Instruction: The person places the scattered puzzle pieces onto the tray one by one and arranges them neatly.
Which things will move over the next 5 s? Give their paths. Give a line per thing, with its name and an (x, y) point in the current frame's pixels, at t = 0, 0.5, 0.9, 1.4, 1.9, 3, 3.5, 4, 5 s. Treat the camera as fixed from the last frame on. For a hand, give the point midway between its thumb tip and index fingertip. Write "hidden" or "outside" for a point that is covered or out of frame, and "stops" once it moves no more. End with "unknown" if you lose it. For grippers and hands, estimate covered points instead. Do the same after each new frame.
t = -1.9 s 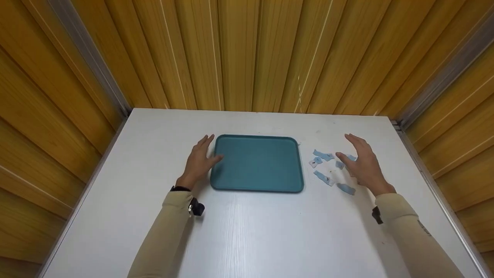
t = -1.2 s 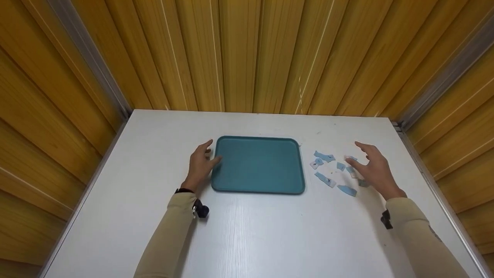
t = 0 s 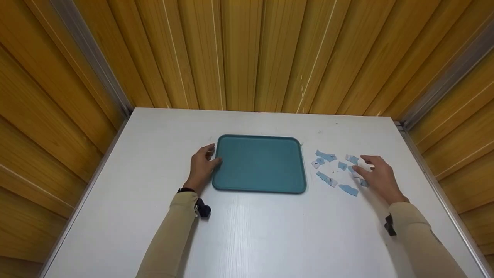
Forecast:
short blue and white puzzle piece: (353, 171) (353, 171) (353, 171) (354, 170) (353, 169) (339, 159) (325, 156) (312, 156) (279, 162)
right hand: (362, 164) (359, 169) (359, 174) (362, 176) (362, 176) (348, 165) (336, 162) (321, 161) (288, 167)

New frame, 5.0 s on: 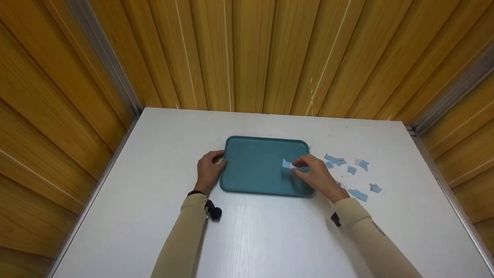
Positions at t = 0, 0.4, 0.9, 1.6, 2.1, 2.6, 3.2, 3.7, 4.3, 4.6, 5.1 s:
short blue and white puzzle piece: (288, 164) (279, 167) (269, 169) (257, 174) (251, 175) (246, 177) (235, 178) (230, 181) stops
right hand: (297, 170) (287, 172) (277, 173) (265, 178) (260, 179) (254, 180) (243, 181) (238, 183) (237, 183) (239, 183) (257, 174)

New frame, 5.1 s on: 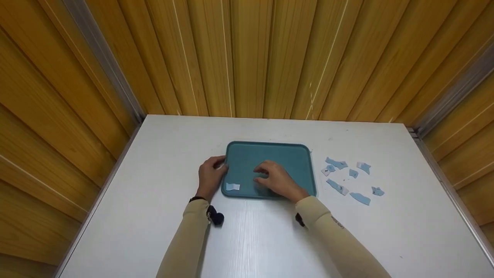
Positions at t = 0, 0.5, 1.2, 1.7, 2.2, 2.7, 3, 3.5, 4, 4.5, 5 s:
long blue and white puzzle piece: (337, 187) (337, 187) (337, 187) (337, 187) (337, 187) (337, 187) (335, 186) (335, 186) (336, 180) (332, 174) (323, 171)
right hand: (258, 179) (279, 172) (317, 170) (336, 174) (346, 175) (346, 182) (346, 190) (347, 191) (347, 188) (345, 181) (334, 178)

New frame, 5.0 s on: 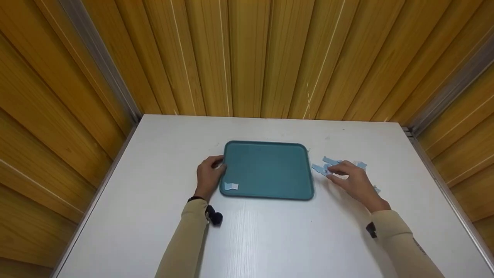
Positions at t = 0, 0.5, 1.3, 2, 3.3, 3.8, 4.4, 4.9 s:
long blue and white puzzle piece: (321, 170) (307, 171) (283, 176) (265, 184) (251, 188) stops
right hand: (332, 177) (318, 177) (294, 180) (275, 188) (260, 190) (260, 191) (270, 186) (291, 178)

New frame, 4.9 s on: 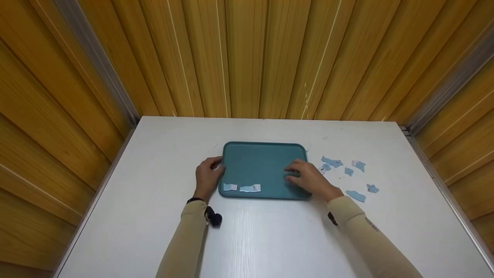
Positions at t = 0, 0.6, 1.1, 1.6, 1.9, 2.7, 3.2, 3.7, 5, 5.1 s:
blue and white puzzle piece with dark mark: (325, 168) (325, 168) (325, 168) (325, 168) (323, 169) (323, 172) (323, 171) (322, 173) (296, 174) (294, 174)
right hand: (289, 178) (315, 167) (326, 167) (330, 169) (329, 171) (330, 175) (331, 176) (330, 178) (305, 178) (302, 179)

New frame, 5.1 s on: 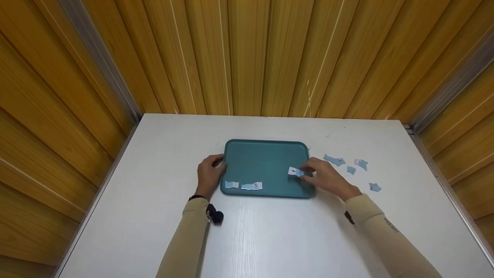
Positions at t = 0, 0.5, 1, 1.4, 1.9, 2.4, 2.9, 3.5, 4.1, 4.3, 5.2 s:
blue and white puzzle piece with dark mark: (296, 172) (285, 178) (276, 183) (274, 186) stops
right hand: (304, 177) (292, 183) (284, 187) (282, 188) (280, 189) (280, 189) (287, 186) (309, 177) (331, 173) (336, 172) (353, 172)

